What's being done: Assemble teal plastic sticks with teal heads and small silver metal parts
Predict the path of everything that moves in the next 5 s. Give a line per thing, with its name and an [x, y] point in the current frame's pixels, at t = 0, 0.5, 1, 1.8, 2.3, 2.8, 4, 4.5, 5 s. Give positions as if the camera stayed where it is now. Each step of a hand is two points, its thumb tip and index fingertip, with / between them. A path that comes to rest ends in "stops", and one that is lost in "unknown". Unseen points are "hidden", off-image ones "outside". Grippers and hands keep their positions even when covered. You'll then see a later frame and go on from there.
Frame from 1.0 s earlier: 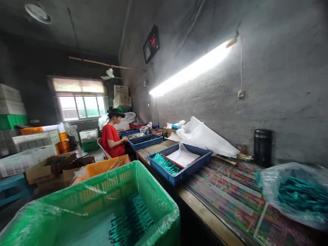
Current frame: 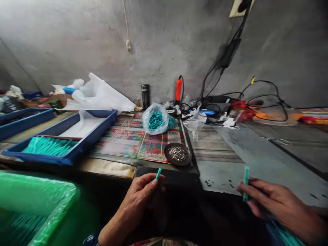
short teal plastic head: [158, 174] [162, 175] [163, 171] [163, 171] [163, 172] [164, 161] [164, 140] [161, 155] [162, 150]
teal plastic stick: [246, 184] [190, 184] [167, 183] [166, 183] [166, 184] [166, 175] [165, 149] [163, 160] [164, 155]
left hand: [159, 179]/[163, 177] [167, 180]/[168, 183] [169, 178]/[169, 178] [167, 174]/[168, 178] [167, 175]/[168, 180] [168, 165]/[167, 170] [168, 145]/[166, 148] [165, 160]/[163, 160] [165, 154]/[164, 156]
right hand: [233, 184]/[239, 201] [183, 187]/[183, 182] [158, 186]/[159, 173] [157, 185]/[157, 172] [157, 185]/[158, 171] [158, 174]/[158, 162] [158, 150]/[158, 139] [158, 163]/[157, 150] [157, 159]/[157, 148]

